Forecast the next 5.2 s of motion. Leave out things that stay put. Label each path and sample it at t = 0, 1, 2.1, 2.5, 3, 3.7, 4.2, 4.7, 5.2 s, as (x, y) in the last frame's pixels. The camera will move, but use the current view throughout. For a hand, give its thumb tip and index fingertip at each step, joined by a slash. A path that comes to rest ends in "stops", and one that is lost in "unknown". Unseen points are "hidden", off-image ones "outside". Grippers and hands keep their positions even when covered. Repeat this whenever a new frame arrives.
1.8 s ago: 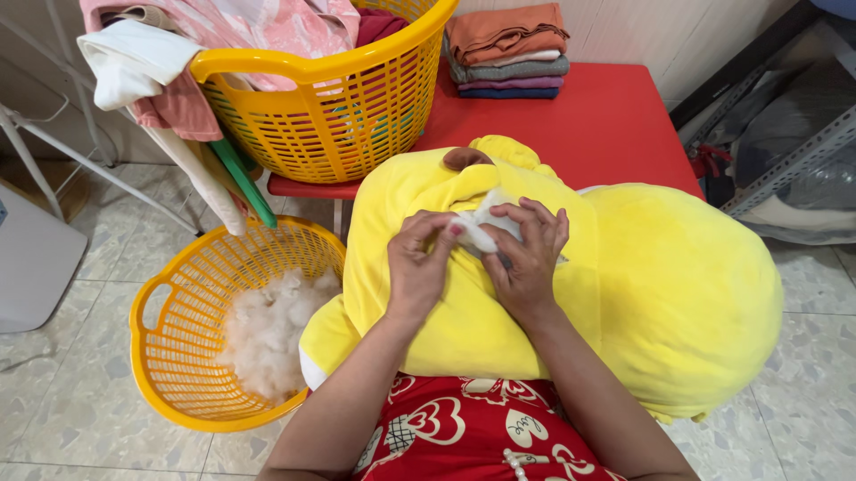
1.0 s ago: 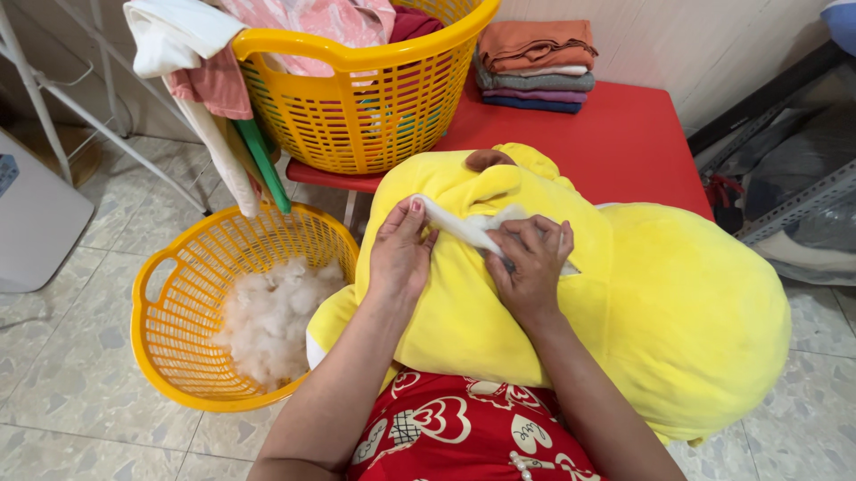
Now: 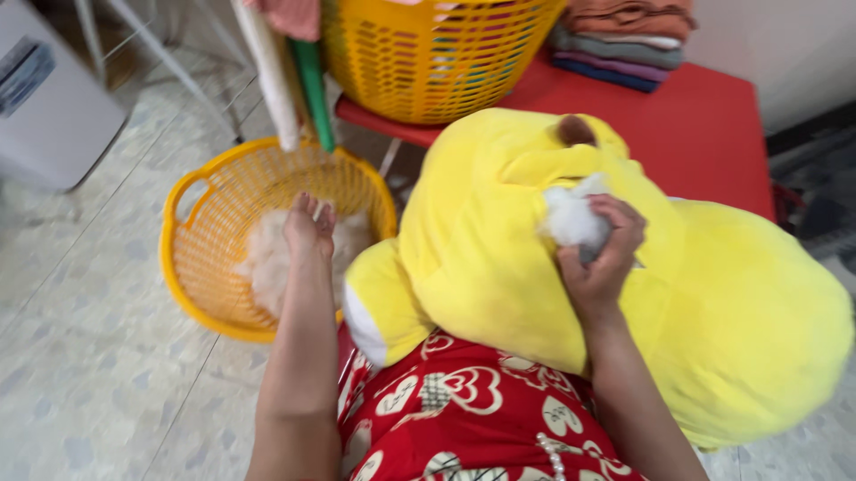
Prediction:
large yellow plush toy: (618, 278) (638, 288) (631, 290) (627, 288) (621, 282) (612, 281) (624, 285) (633, 285) (640, 289)
tuft of white stuffing: hidden hidden hidden (521, 225) (339, 165) hidden hidden hidden hidden
left hand: (302, 191)/(303, 189) (551, 212)/(563, 208) (561, 253)/(528, 245) (520, 207)/(536, 214) (321, 167)/(335, 170) (295, 200)/(259, 200) (593, 249)/(613, 203) (604, 246)/(602, 224) (564, 214)/(566, 195)
right hand: (572, 241)/(595, 206) (563, 237)/(573, 216) (554, 245)/(576, 213) (554, 237)/(563, 218) (572, 242)/(581, 219) (577, 242)/(596, 211) (607, 238)/(625, 219) (629, 255)/(641, 206) (595, 245)/(606, 218)

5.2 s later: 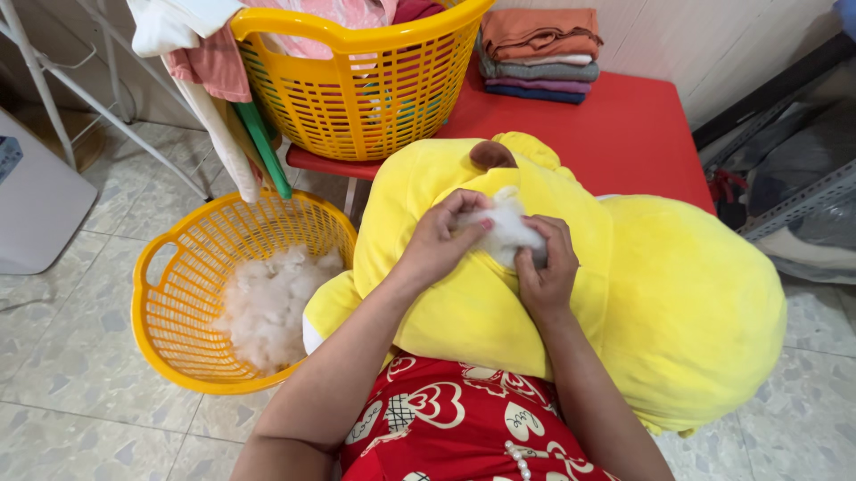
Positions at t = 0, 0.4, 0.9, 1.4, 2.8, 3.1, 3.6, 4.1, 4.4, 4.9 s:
large yellow plush toy: (568, 283) (545, 287) (553, 286) (555, 276) (570, 288) (563, 290) (558, 279) (547, 272) (552, 282) (555, 284)
tuft of white stuffing: hidden (474, 236) (457, 224) (268, 226) hidden hidden hidden hidden hidden hidden
tuft of white stuffing: hidden hidden hidden hidden (487, 223) (430, 200) (284, 239) hidden hidden hidden
left hand: (490, 225)/(490, 208) (488, 233)/(487, 227) (443, 207)/(453, 206) (250, 223)/(257, 220) (479, 228)/(486, 222) (422, 196)/(427, 192) (282, 238)/(282, 239) (244, 280)/(250, 278) (302, 198)/(304, 187) (510, 270)/(510, 231)
right hand: (525, 249)/(527, 223) (493, 266)/(505, 233) (498, 250)/(494, 231) (504, 248)/(513, 223) (513, 247)/(515, 227) (517, 251)/(518, 229) (527, 252)/(527, 228) (528, 249)/(527, 223) (525, 253)/(531, 238) (531, 263)/(548, 234)

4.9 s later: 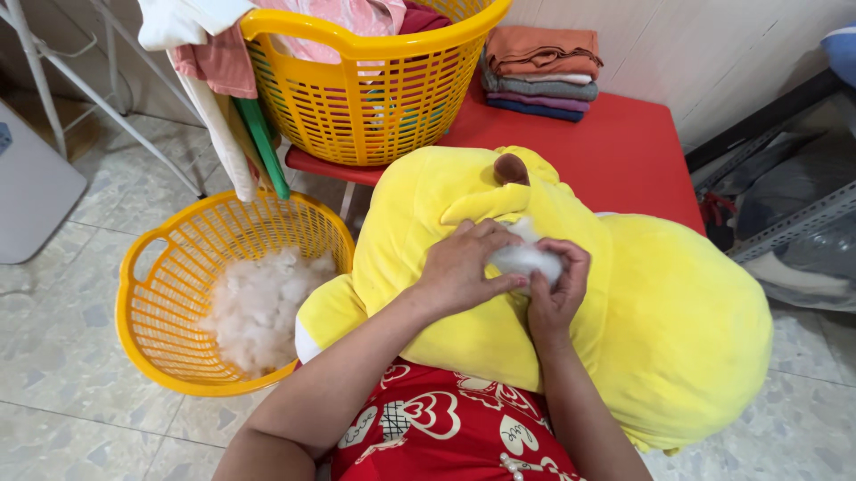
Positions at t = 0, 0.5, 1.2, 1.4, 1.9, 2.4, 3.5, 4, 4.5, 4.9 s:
large yellow plush toy: (559, 294) (568, 292) (566, 294) (567, 292) (566, 292) (564, 293) (555, 290) (548, 280) (552, 294) (554, 290)
tuft of white stuffing: hidden hidden hidden hidden hidden (463, 230) (318, 212) hidden hidden hidden
left hand: (515, 278)/(515, 240) (480, 243)/(483, 226) (495, 246)/(486, 241) (498, 253)/(489, 235) (498, 265)/(488, 249) (446, 232)/(442, 228) (301, 214)/(287, 214) (241, 264)/(224, 276) (513, 297)/(511, 247) (475, 269)/(495, 233)
right hand: (535, 272)/(553, 244) (522, 263)/(544, 226) (505, 272)/(524, 260) (507, 272)/(527, 256) (493, 272)/(515, 260) (487, 285)/(498, 272) (498, 271)/(510, 237) (514, 263)/(516, 232) (501, 279)/(518, 249) (500, 286)/(522, 256)

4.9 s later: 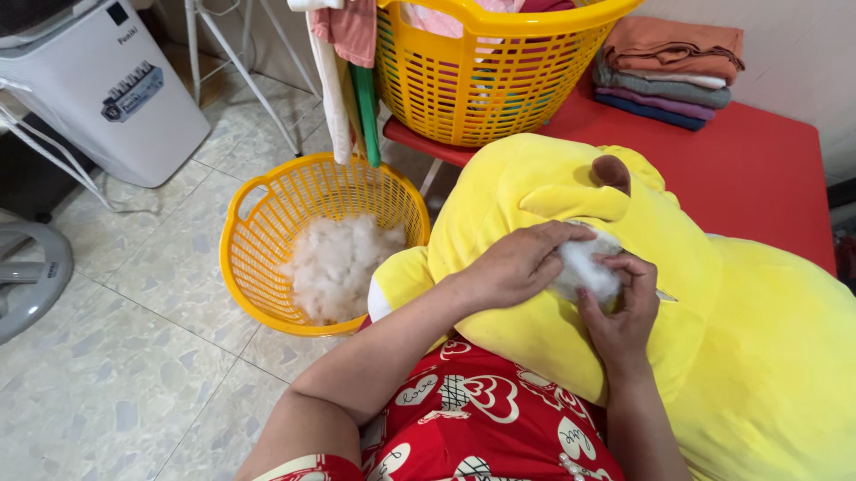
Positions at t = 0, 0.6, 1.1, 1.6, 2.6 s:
tuft of white stuffing: hidden hidden hidden (577, 268) (398, 144)
left hand: (560, 267)/(590, 233) (539, 253)/(541, 240) (551, 257)/(548, 225) (585, 282)/(583, 270) (377, 151)/(383, 142)
right hand: (580, 290)/(612, 263) (582, 286)/(593, 266) (590, 278)/(599, 258) (622, 271)/(618, 256) (569, 262)/(594, 215)

